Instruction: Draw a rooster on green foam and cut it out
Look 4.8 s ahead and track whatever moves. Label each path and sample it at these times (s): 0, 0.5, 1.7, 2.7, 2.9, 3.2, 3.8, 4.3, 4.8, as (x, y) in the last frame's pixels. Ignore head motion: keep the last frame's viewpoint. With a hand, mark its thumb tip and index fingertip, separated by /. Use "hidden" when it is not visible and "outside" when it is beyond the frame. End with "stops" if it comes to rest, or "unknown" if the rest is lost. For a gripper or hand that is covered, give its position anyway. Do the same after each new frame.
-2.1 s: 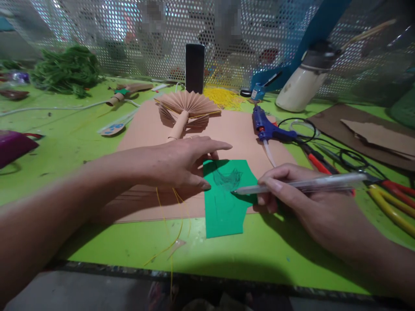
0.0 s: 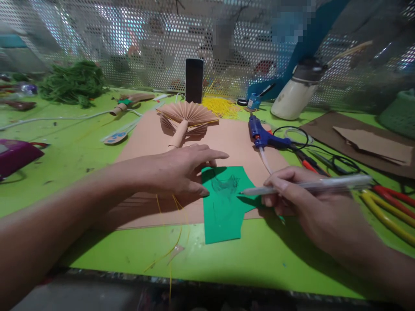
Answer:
silver-grey pen: (305, 187) (295, 191) (294, 193) (294, 195) (291, 192) (291, 193) (293, 190) (291, 201) (287, 205)
right hand: (268, 178)/(267, 195) (260, 182)/(261, 204) (258, 185)/(261, 207) (257, 186)/(258, 207) (256, 185)/(257, 205) (257, 186)/(258, 205) (258, 183)/(259, 202) (252, 195)/(253, 212) (248, 201)/(248, 216)

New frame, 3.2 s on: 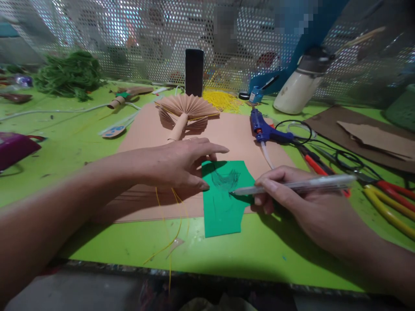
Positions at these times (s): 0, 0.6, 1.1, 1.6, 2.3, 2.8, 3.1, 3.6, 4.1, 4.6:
silver-grey pen: (292, 187) (295, 184) (292, 195) (289, 199) (293, 195) stops
right hand: (258, 180)/(258, 199) (259, 177)/(259, 197) (253, 189)/(253, 206) (249, 195)/(248, 210) (254, 189)/(251, 205) (256, 186)/(254, 205) stops

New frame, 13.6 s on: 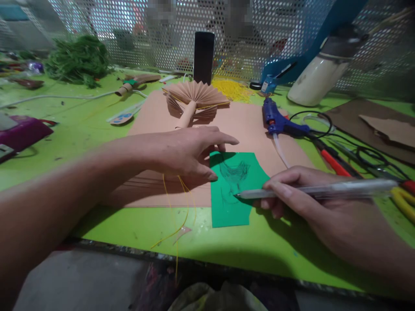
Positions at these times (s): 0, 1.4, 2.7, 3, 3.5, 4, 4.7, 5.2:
silver-grey pen: (315, 191) (308, 192) stops
right hand: (267, 185)/(264, 201) (263, 185)/(256, 200) (266, 182)/(257, 198) (263, 185)/(255, 202) (263, 186)/(257, 203) (265, 182)/(256, 201) stops

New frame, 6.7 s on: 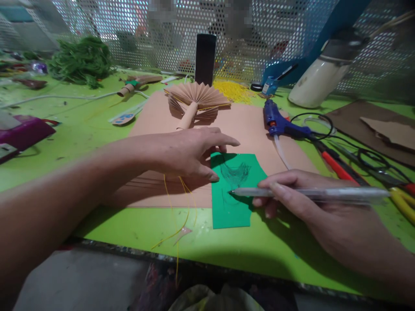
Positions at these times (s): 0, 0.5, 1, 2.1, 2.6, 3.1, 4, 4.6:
silver-grey pen: (309, 194) (310, 194) (311, 194) (311, 192) (307, 195) (305, 195) (309, 194) (314, 184)
right hand: (266, 184)/(258, 202) (265, 185)/(257, 200) (268, 184)/(260, 203) (267, 181)/(260, 198) (264, 185)/(257, 203) (262, 187)/(256, 203) (266, 184)/(261, 203) (277, 171)/(266, 189)

